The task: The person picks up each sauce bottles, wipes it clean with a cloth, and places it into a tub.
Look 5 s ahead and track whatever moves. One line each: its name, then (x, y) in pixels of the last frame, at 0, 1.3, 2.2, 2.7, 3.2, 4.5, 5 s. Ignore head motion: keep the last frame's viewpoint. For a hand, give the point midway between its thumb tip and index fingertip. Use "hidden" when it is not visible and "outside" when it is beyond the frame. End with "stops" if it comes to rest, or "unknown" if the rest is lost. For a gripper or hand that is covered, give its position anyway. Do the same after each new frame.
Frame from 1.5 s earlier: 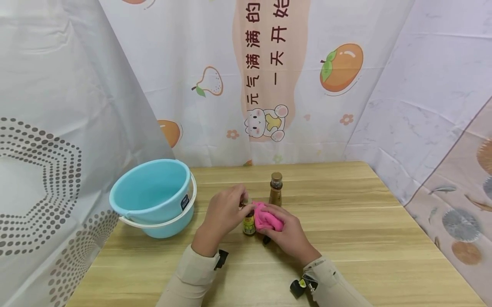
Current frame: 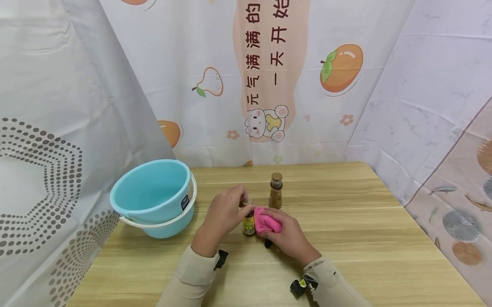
dark sauce bottle with yellow label: (248, 221) (249, 220) (248, 220) (249, 221) (248, 220) (248, 219) (236, 198)
left hand: (248, 206) (250, 205) (249, 206) (249, 206) (250, 205) (249, 202) (236, 181)

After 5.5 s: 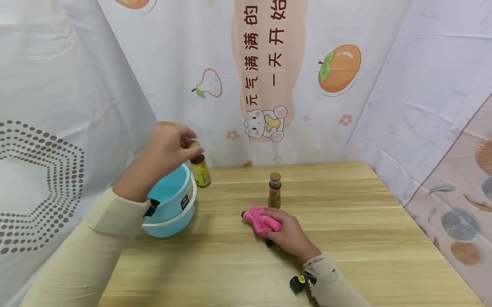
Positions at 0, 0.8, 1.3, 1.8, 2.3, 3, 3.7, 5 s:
dark sauce bottle with yellow label: (199, 167) (168, 164) (167, 178) (163, 187) (165, 188) (158, 195) stops
left hand: (196, 145) (162, 143) (162, 161) (160, 172) (159, 176) (151, 183) (148, 188) (163, 167)

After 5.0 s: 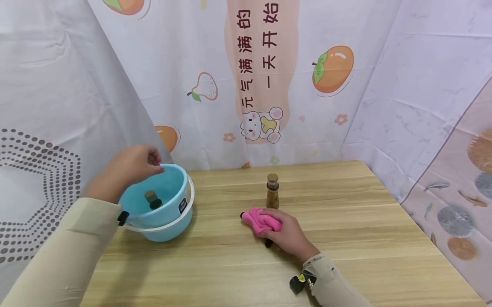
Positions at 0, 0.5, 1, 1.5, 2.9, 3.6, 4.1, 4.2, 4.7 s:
amber sauce bottle with gold cap: (272, 192) (272, 192) (272, 192) (272, 194) (264, 213) stops
pink cloth: (261, 222) (272, 224) (297, 215) (306, 201) (283, 208) (278, 205) (279, 211) (279, 211) (279, 217)
left hand: (159, 170) (227, 174) (272, 179) (275, 184) (264, 201) (263, 204) stops
right hand: (257, 224) (274, 222) (300, 216) (310, 203) (280, 207) (276, 205) (272, 209) (272, 210) (270, 217)

